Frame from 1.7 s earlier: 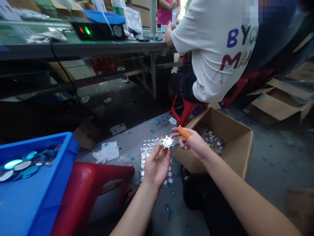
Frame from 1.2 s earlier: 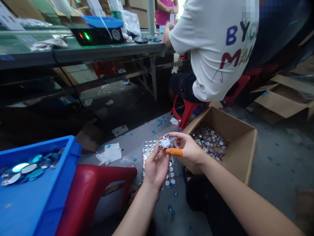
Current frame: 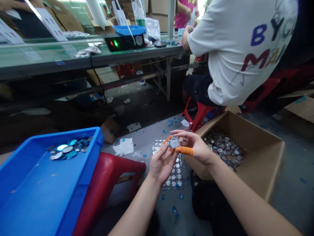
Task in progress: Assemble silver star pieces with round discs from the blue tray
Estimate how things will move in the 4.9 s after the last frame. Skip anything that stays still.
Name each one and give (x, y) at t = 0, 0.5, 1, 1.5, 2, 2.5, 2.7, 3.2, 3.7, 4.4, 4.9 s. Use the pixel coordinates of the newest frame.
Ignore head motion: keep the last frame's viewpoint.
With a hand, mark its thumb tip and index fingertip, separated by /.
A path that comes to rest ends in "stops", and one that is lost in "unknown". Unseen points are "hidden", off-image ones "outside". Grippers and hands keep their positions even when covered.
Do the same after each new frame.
silver star piece: (174, 143) (187, 129) (164, 146) (141, 183) outside outside outside outside outside outside outside
blue plastic tray: (49, 180) (49, 180) (49, 180) outside outside outside outside outside (24, 222) stops
left hand: (169, 144)/(171, 137) (150, 159)/(148, 146) (47, 226)/(40, 219) outside outside outside outside outside outside unknown
right hand: (179, 151)/(176, 137) (192, 129)/(189, 124) (167, 158)/(167, 143) (138, 206)/(142, 178) outside outside outside outside outside unknown

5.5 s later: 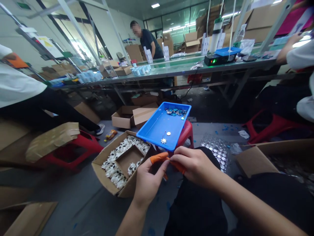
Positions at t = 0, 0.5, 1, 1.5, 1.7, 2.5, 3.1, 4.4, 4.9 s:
small white adhesive pad: (172, 159) (172, 166) (173, 166) (173, 167) (170, 167) hidden hidden hidden hidden
left hand: (168, 162)/(165, 154) (171, 164)/(170, 159) (171, 162)/(170, 158) (169, 160)/(168, 156) (167, 158)/(166, 155) (155, 170)/(155, 170) (154, 171)/(155, 171) (158, 172)/(159, 172) (158, 173)/(159, 173)
right hand: (176, 164)/(172, 163) (179, 171)/(174, 168) (181, 173)/(175, 170) (178, 172)/(173, 170) (177, 172)/(172, 171) (165, 142)/(165, 142) stops

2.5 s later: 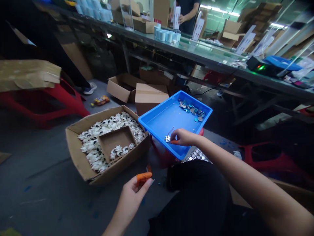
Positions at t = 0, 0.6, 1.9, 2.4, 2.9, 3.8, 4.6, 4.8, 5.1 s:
blue plastic tray: (177, 123) (177, 123) (177, 123) (177, 123) (177, 123) (177, 123) (189, 123) (193, 123) (196, 123)
left hand: (152, 180)/(150, 175) (150, 178)/(149, 174) (154, 181)/(153, 177) (153, 182)/(153, 178) (153, 182)/(153, 178) (151, 132)/(151, 130) (157, 142)/(158, 137) (164, 136)/(165, 131) (176, 134)/(177, 131)

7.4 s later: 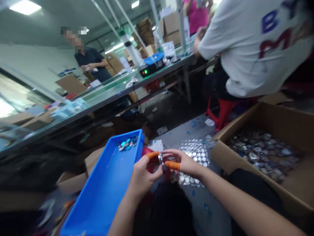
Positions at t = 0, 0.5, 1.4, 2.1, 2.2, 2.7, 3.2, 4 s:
silver star piece: (162, 159) (192, 136) (194, 141) (192, 138) (192, 136) (192, 140) (193, 139) (188, 138)
round silver disc: (160, 159) (190, 135) (193, 140) (191, 137) (191, 136) (191, 139) (192, 138) (188, 137)
left hand: (162, 165)/(160, 154) (189, 140)/(191, 131) (189, 143)/(192, 139) (189, 141)/(190, 134) (189, 140)/(189, 133) (190, 141)/(190, 136) (191, 141)/(191, 136) (183, 141)/(185, 134)
right hand: (166, 163)/(162, 152) (193, 141)/(190, 133) (193, 145)/(193, 141) (191, 143)/(192, 136) (191, 141)/(191, 134) (190, 145)/(191, 137) (191, 144)/(191, 137) (186, 142)/(187, 137)

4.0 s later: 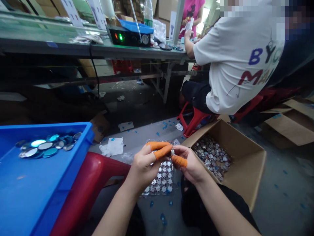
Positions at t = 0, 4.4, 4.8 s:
left hand: (165, 156)/(173, 148) (154, 166)/(155, 161) (161, 156)/(163, 147)
right hand: (171, 159)/(169, 150) (200, 169)/(198, 164) (199, 172)/(193, 158)

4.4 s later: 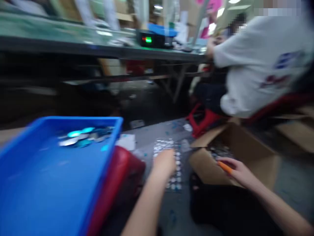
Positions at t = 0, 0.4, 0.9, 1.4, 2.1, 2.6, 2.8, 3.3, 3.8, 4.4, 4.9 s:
round disc with blue film: hidden hidden hidden hidden (203, 150) (198, 145) (196, 138) stops
left hand: (180, 160)/(179, 156) (189, 151)/(189, 143) (97, 139)/(94, 138) (107, 131)/(100, 134) (206, 155)/(196, 158) (203, 149)/(197, 151) (197, 140)/(190, 137) (200, 139)/(194, 143) (199, 139)/(193, 145) (198, 139)/(193, 144) (198, 138)/(193, 141)
right hand: (221, 169)/(218, 164) (222, 171)/(214, 157) (201, 161)/(196, 155) (195, 162)/(190, 157) (213, 150)/(201, 144) (204, 151)/(199, 147) (202, 145)/(199, 142) (198, 143)/(196, 141) (198, 146)/(196, 144) (198, 145)/(196, 142) (198, 144)/(196, 141)

